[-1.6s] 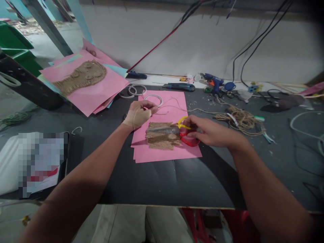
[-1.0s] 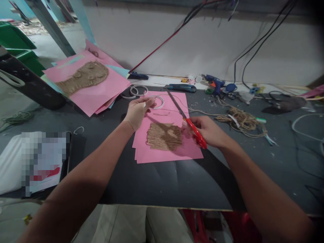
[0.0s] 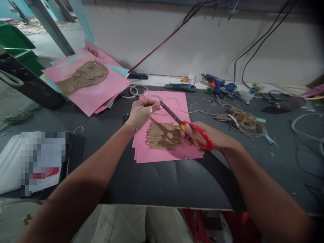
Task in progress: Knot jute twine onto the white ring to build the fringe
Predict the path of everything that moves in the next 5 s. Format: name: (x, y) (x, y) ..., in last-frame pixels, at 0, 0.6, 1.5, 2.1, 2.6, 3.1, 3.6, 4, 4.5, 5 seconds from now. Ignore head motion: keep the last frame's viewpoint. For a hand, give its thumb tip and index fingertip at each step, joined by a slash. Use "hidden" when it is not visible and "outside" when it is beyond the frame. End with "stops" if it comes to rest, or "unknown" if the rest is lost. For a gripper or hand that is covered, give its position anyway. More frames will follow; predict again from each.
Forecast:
right hand: (182, 128)/(185, 140) (183, 127)/(187, 141) (176, 131)/(186, 138) (174, 132)/(187, 139) (172, 131)/(186, 138) (172, 130)/(186, 138) (173, 131)/(186, 140) (176, 135)/(184, 140) (176, 134)/(184, 139) (175, 133)/(188, 140)

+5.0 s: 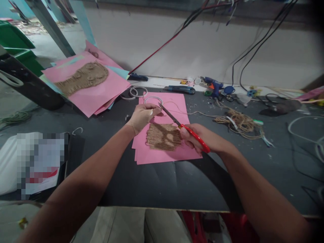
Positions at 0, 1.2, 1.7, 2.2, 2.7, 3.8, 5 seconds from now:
long strand of jute twine: (175, 105) (176, 105) (176, 111) (176, 115) (177, 116) (176, 109) (177, 106)
right hand: (175, 134)/(187, 142) (178, 137)/(189, 143) (178, 137)/(189, 143) (176, 137)/(188, 142) (177, 134)/(188, 144) (184, 129)/(182, 144) (174, 134)/(188, 144)

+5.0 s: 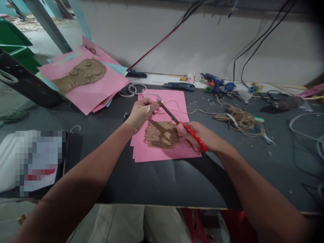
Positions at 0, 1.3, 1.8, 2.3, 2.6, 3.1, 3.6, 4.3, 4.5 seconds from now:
red and yellow handled scissors: (181, 124) (182, 125) (182, 123) (189, 114) (187, 113) (172, 137) (172, 139) (168, 140) (173, 139)
left hand: (158, 105)/(157, 108) (159, 106)/(159, 109) (160, 106)/(160, 109) (162, 113)/(163, 111) (152, 98)/(151, 96) (152, 102)/(151, 100) (152, 103)/(151, 101) (154, 104)/(153, 104) (154, 105)/(153, 104)
right hand: (173, 132)/(186, 142) (174, 131)/(184, 141) (174, 128)/(186, 143) (180, 116)/(189, 126) (181, 118)/(193, 123) (181, 139)/(180, 138) (178, 136)/(176, 136) (166, 135)/(163, 121) (162, 135)/(160, 120)

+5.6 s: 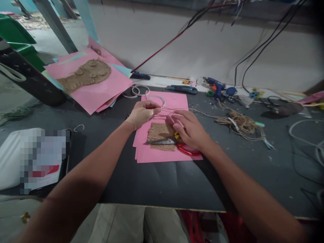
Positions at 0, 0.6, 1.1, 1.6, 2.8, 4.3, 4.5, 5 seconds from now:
long strand of jute twine: (175, 109) (175, 109) (177, 112) (175, 112) (175, 112) (174, 120) stops
left hand: (162, 110)/(160, 109) (160, 112)/(160, 110) (161, 110)/(160, 109) (161, 110)/(161, 108) (162, 111)/(160, 111) (169, 114)/(168, 114) stops
right hand: (175, 124)/(170, 116) (189, 115)/(184, 114) (188, 116)/(190, 116) (190, 115)/(187, 114) (188, 115)/(191, 115) (180, 123)/(178, 124) (179, 124)/(178, 126) (177, 125)/(174, 126)

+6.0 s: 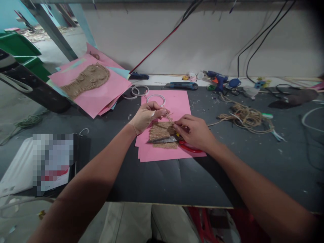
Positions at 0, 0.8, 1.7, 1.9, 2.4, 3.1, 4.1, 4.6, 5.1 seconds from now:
left hand: (167, 110)/(161, 113) (170, 114)/(164, 115) (170, 114)/(168, 115) (169, 114)/(166, 116) (170, 114)/(162, 115) (169, 111)/(166, 109) (169, 111)/(165, 113) (170, 113)/(165, 113) (168, 117)/(167, 113)
right hand: (175, 126)/(174, 128) (170, 129)/(165, 123) (171, 130)/(166, 125) (171, 129)/(166, 125) (171, 130)/(166, 126) (171, 129)/(168, 127) (180, 118)/(179, 117) (182, 116)/(182, 116) (181, 117)/(181, 116)

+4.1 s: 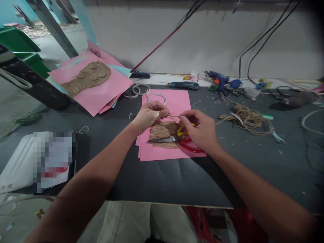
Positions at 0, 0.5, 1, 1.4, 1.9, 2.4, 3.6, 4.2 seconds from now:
red and yellow handled scissors: (177, 138) (177, 138) (177, 138) (177, 138) (177, 138) (177, 138) (178, 138) (183, 122)
long strand of jute twine: (175, 116) (175, 114) (175, 116) (176, 119) (176, 119) (176, 119) (177, 109) (178, 109)
left hand: (170, 111)/(166, 112) (171, 112)/(166, 112) (169, 116)/(168, 112) (175, 122)/(176, 119) (174, 121)/(174, 120) (175, 122)/(176, 121) (164, 110)/(163, 112) (164, 110)/(162, 111)
right hand: (181, 118)/(180, 117) (183, 116)/(183, 116) (182, 117)/(182, 116) (178, 120)/(178, 118) (179, 120)/(179, 117) (178, 121)/(177, 118) (189, 142)/(185, 134) (188, 134)/(185, 124)

